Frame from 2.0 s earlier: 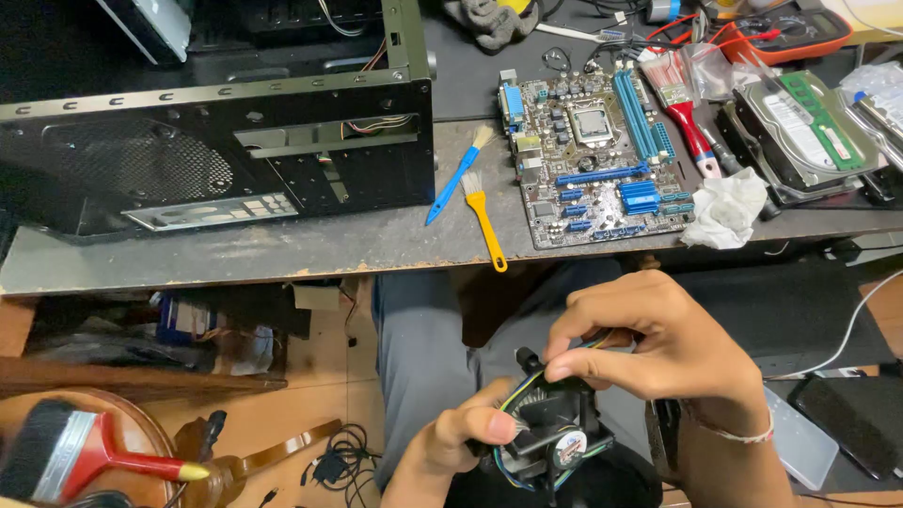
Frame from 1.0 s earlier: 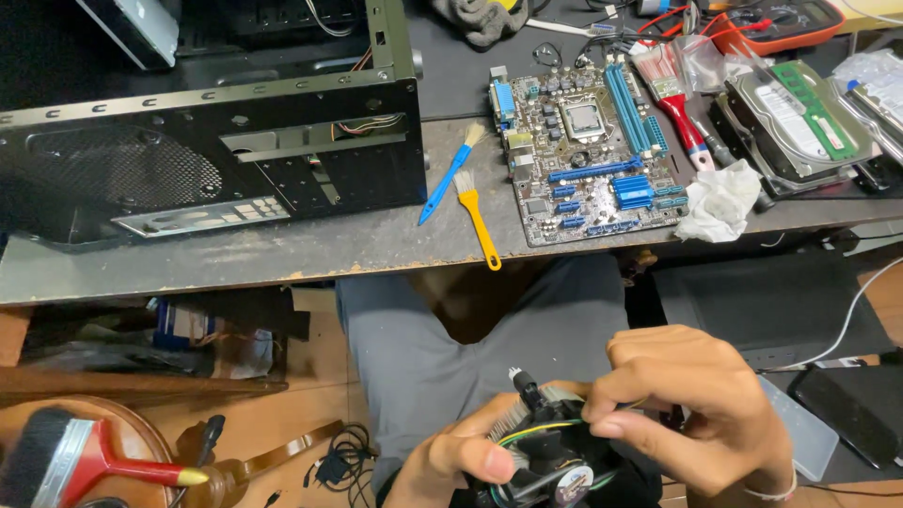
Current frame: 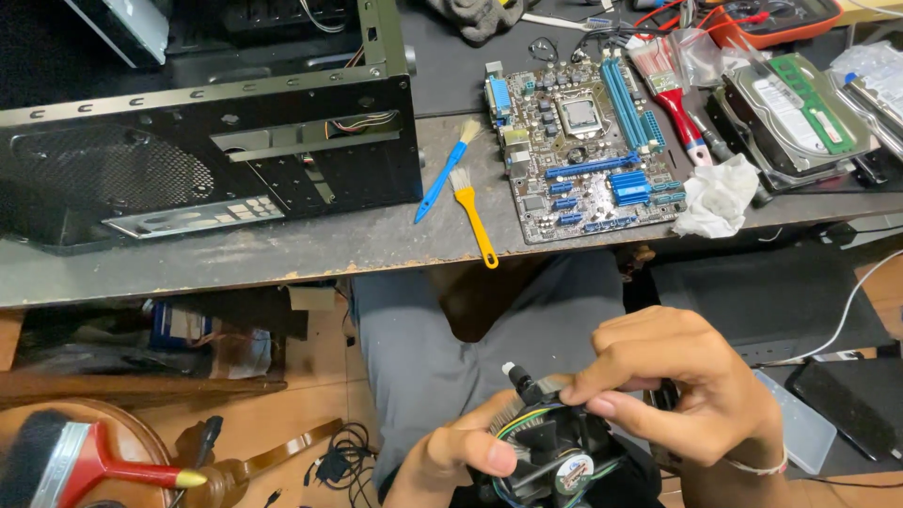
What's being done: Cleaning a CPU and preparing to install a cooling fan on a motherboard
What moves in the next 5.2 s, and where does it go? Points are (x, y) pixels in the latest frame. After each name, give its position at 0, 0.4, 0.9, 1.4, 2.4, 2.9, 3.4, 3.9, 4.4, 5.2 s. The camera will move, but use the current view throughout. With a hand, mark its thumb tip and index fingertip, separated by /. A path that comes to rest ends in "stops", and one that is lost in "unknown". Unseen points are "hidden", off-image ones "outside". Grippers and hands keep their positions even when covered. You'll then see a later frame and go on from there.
black CPU cooling fan with heatsink: (552, 446) (562, 456) (557, 459) (553, 463) (554, 459) (530, 434) (529, 404) (531, 384) (540, 365) (552, 436)
left hand: (506, 450)/(586, 395) (533, 471)/(602, 389) (526, 481)/(603, 409) (522, 480)/(592, 422) (559, 462)/(596, 411) (521, 393)/(564, 372) (479, 347)/(534, 323) (464, 299)/(523, 321) (527, 349)/(531, 320) (545, 406)/(548, 403)
right hand: (591, 402)/(573, 406) (614, 445)/(605, 444) (610, 428)/(603, 432) (596, 452)/(592, 444) (569, 445)/(588, 450) (564, 410)/(547, 399) (569, 411)/(546, 387) (560, 362)/(547, 337) (563, 356)/(558, 329) (586, 413)/(578, 409)

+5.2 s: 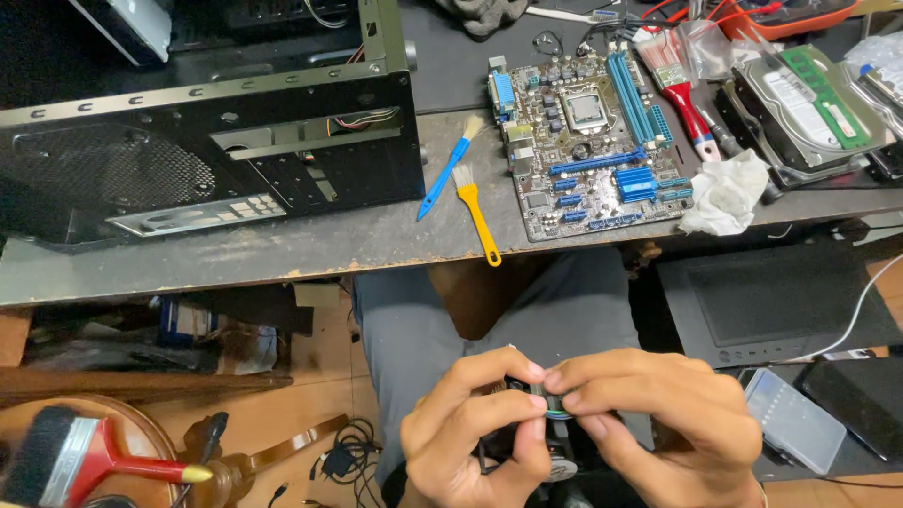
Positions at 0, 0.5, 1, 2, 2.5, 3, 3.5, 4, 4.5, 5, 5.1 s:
black CPU cooling fan with heatsink: (543, 435) (545, 442) (547, 438) (528, 402) (512, 399) (514, 396) (535, 415) (540, 453) (547, 466) stops
left hand: (536, 404)/(539, 401) (528, 395)/(536, 386) (526, 396)/(544, 386) (495, 344)/(500, 340) (470, 329)/(476, 329) (474, 332)/(478, 328) (498, 369)/(505, 368) (560, 478)/(527, 417) (586, 481)/(540, 460) stops
right hand: (578, 411)/(570, 407) (571, 401)/(564, 400) (565, 398)/(572, 393) (537, 342)/(531, 329) (576, 342)/(543, 317) (578, 335)/(539, 304) (541, 368)/(535, 366) (571, 426)/(556, 428) (590, 469)/(576, 465) (592, 459)/(574, 454) (587, 456)/(577, 451)

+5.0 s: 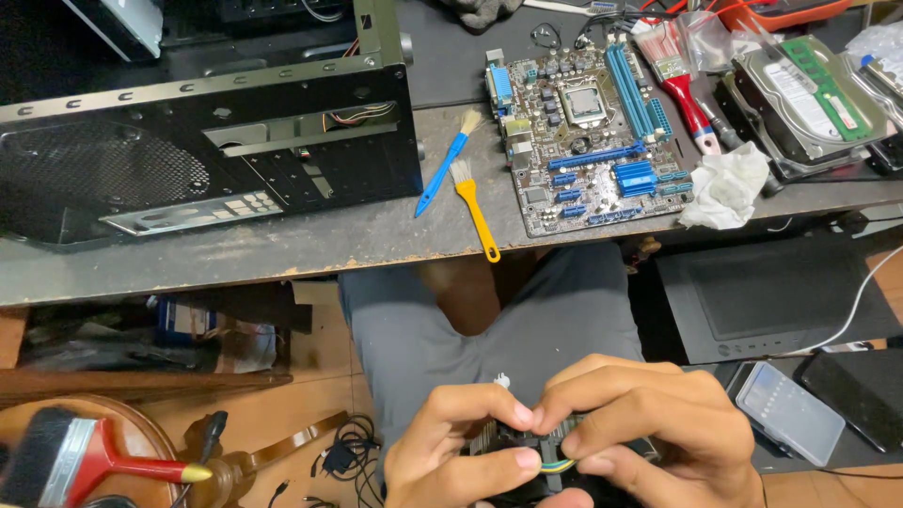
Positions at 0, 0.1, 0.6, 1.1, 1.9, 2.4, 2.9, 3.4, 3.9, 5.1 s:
left hand: (585, 477)/(534, 456) (590, 477)/(534, 457) (582, 467)/(536, 467) (549, 463)/(534, 466) (527, 458)/(511, 443) (540, 452)/(532, 385) (547, 467)/(548, 477) (575, 479)/(552, 475) (541, 446)/(524, 445) (539, 443)/(533, 435)
right hand: (590, 458)/(572, 452) (585, 454)/(576, 449) (594, 475)/(556, 466) (573, 470)/(575, 468) (575, 462)/(567, 443) (581, 447)/(597, 445) (578, 439)/(604, 444) (583, 440)/(609, 450) (586, 441)/(609, 453) (582, 416)/(605, 437)

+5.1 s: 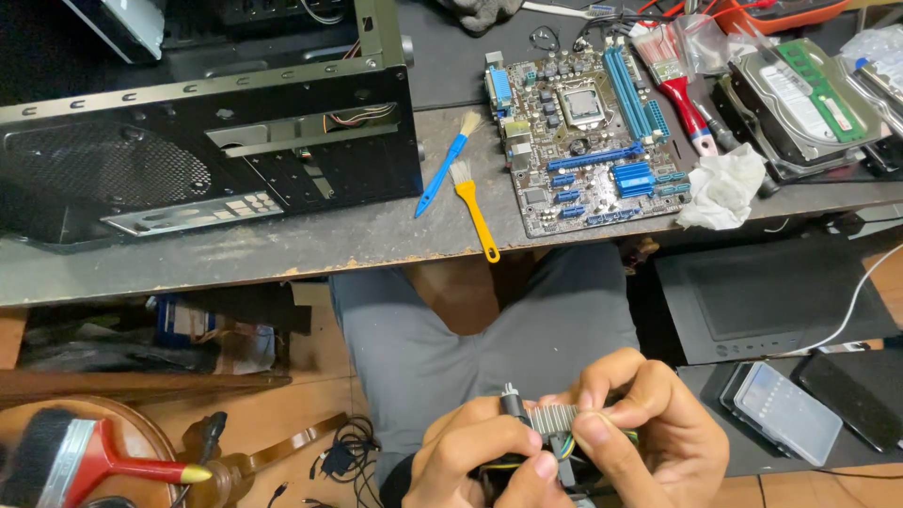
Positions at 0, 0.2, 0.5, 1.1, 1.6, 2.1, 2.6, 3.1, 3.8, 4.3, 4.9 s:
black CPU cooling fan with heatsink: (553, 452) (553, 452) (561, 455) (561, 453) (562, 431) (559, 407) (565, 397) (560, 398) (560, 403) (566, 398) (556, 390)
left hand: (542, 445)/(536, 437) (539, 442)/(551, 457) (550, 471)/(535, 438) (549, 441)/(560, 422) (535, 423)/(557, 386) (524, 406)/(534, 336) (517, 381)/(519, 378) (516, 394)/(515, 379) (522, 389)/(520, 386) (528, 383)/(525, 379) (502, 373)/(504, 362)
right hand: (584, 418)/(607, 439) (582, 416)/(610, 435) (605, 431)/(632, 448) (600, 417)/(623, 433) (611, 396)/(619, 391) (591, 343)/(615, 351) (597, 342)/(626, 354) (594, 360)/(622, 375) (594, 367)/(625, 381) (598, 349)/(630, 359) (571, 347)/(593, 333)

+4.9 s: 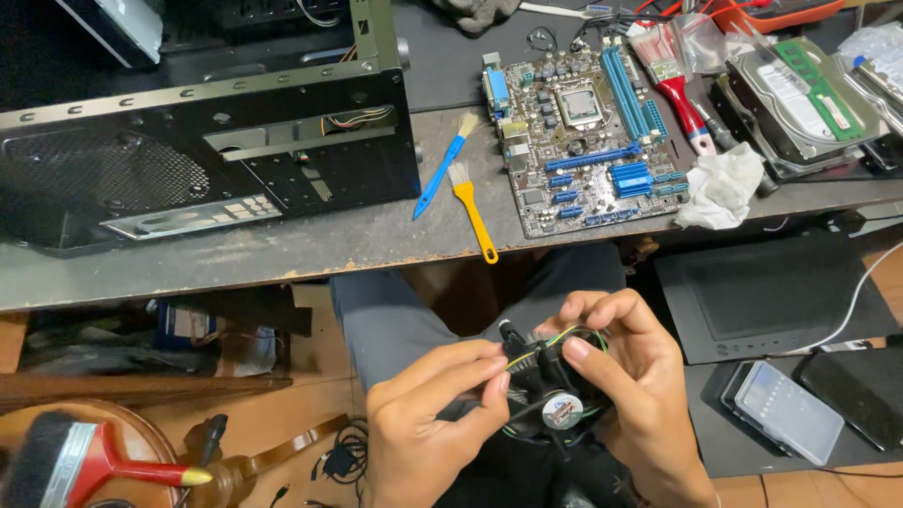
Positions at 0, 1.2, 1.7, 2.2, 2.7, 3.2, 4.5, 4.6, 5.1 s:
black CPU cooling fan with heatsink: (556, 389) (560, 386) (561, 389) (562, 390) (565, 395) (564, 396) (559, 414) stops
left hand: (501, 373)/(504, 362) (509, 394)/(507, 360) (515, 380)/(519, 372) (522, 376)/(526, 368) (511, 375)/(519, 366) (524, 374)/(527, 366) (514, 391)/(520, 381) (519, 395)/(518, 390) (521, 389)/(525, 375)
right hand: (571, 346)/(593, 332) (578, 332)/(599, 332) (570, 346)/(602, 345) (576, 366)/(624, 359) (581, 375)/(628, 371) (574, 364)/(615, 364) (561, 378)/(583, 372) (560, 377)/(581, 371) (564, 368)/(600, 363)

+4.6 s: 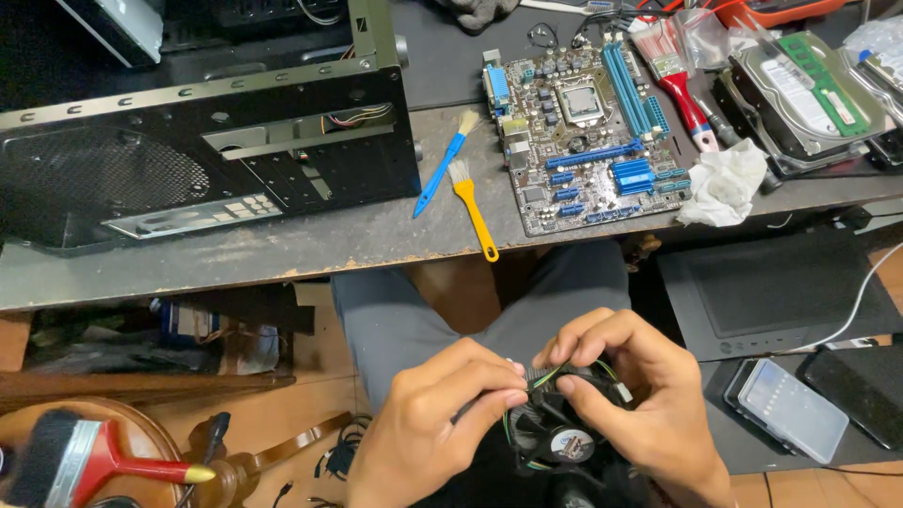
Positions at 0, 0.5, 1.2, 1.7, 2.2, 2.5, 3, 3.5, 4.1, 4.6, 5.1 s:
black CPU cooling fan with heatsink: (563, 418) (566, 413) (565, 411) (568, 402) (571, 394) (571, 389) (567, 375) (574, 369) (575, 386) (563, 388) (570, 386)
left hand: (519, 394)/(519, 388) (522, 387)/(526, 373) (513, 409)/(530, 367) (509, 393)/(535, 360) (516, 404)/(544, 353) (511, 397)/(543, 343) (523, 404)/(542, 319) (519, 388)/(549, 322) (520, 384)/(535, 350) (508, 376)/(518, 355) (514, 391)/(531, 353)
right hand: (561, 375)/(583, 369) (565, 366)/(601, 361) (567, 365)/(606, 363) (573, 354)/(611, 352) (581, 344)/(617, 344) (583, 335)/(620, 340) (589, 330)/(624, 339) (596, 327)/(633, 339) (596, 339)/(634, 346) (577, 347)/(612, 352) (585, 336)/(622, 341)

